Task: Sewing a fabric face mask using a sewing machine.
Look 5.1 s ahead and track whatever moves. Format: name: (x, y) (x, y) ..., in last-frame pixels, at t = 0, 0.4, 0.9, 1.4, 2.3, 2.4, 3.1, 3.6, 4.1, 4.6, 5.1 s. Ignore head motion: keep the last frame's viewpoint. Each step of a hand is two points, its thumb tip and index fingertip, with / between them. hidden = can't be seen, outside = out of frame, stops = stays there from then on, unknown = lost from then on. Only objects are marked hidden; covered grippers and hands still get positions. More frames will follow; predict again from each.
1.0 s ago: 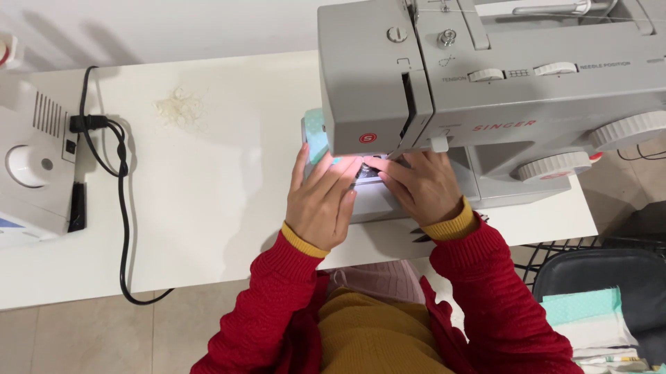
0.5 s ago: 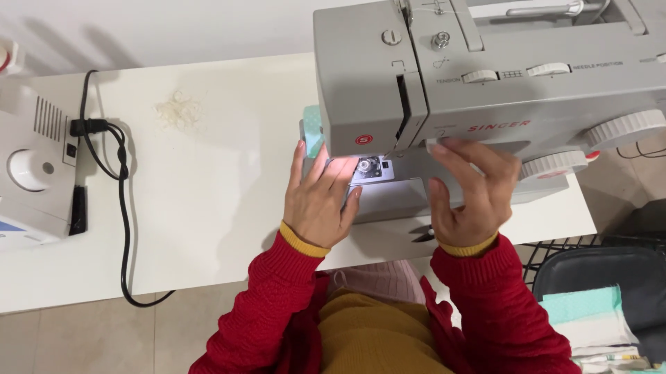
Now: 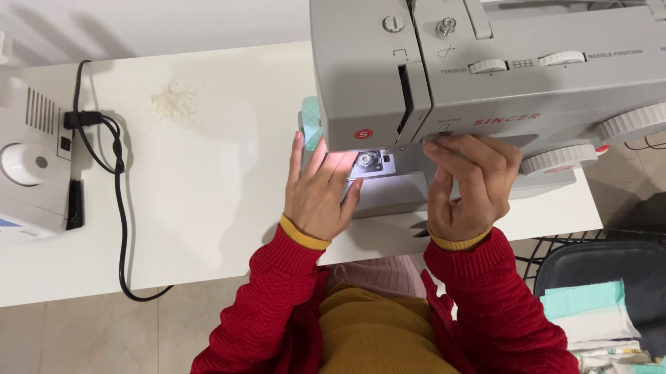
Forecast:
mint green and white fabric mask: (313, 127) (312, 124) (319, 120) (324, 127) (344, 188) (342, 186) (303, 238) (303, 236) (365, 251) (391, 200) (415, 184)
black thread snips: (423, 230) (423, 230) (423, 230) (423, 230) (442, 236) (440, 233) (352, 195) (341, 197) (418, 215) (444, 166) (353, 203)
left hand: (357, 179)/(352, 154) (357, 179)/(349, 155) (361, 182)/(346, 155) (358, 184)/(348, 153) (337, 161)/(313, 141) (334, 159)/(311, 154) (287, 224)/(281, 234) (290, 224)/(284, 235) (343, 233)/(341, 224) (320, 202)/(319, 197) (325, 200)/(319, 196)
right hand: (445, 161)/(432, 148) (445, 162)/(432, 148) (462, 171)/(447, 163) (427, 120)/(419, 112) (455, 243)/(448, 226) (456, 244)/(448, 226) (350, 204)/(369, 201) (337, 204)/(361, 203) (388, 230)/(399, 222) (453, 166)/(455, 150) (354, 214)/(375, 206)

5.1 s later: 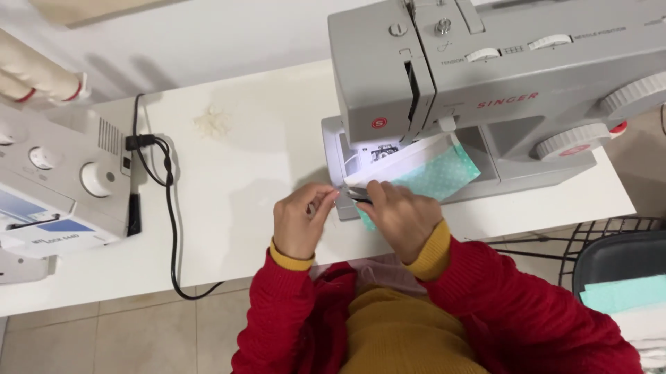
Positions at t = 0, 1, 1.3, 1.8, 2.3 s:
mint green and white fabric mask: (416, 173) (403, 179) (405, 186) (384, 272) (392, 261)
black thread snips: (361, 195) (375, 234) (380, 249) (414, 325) (434, 237)
left hand: (335, 194)/(330, 191) (237, 135)/(233, 113) (265, 184)/(257, 171) (367, 239)/(376, 238) (375, 262)/(373, 249)
right hand: (362, 205)/(380, 196) (373, 242)/(373, 208) (396, 229)/(372, 215) (401, 318)/(393, 310) (407, 240)/(409, 247)

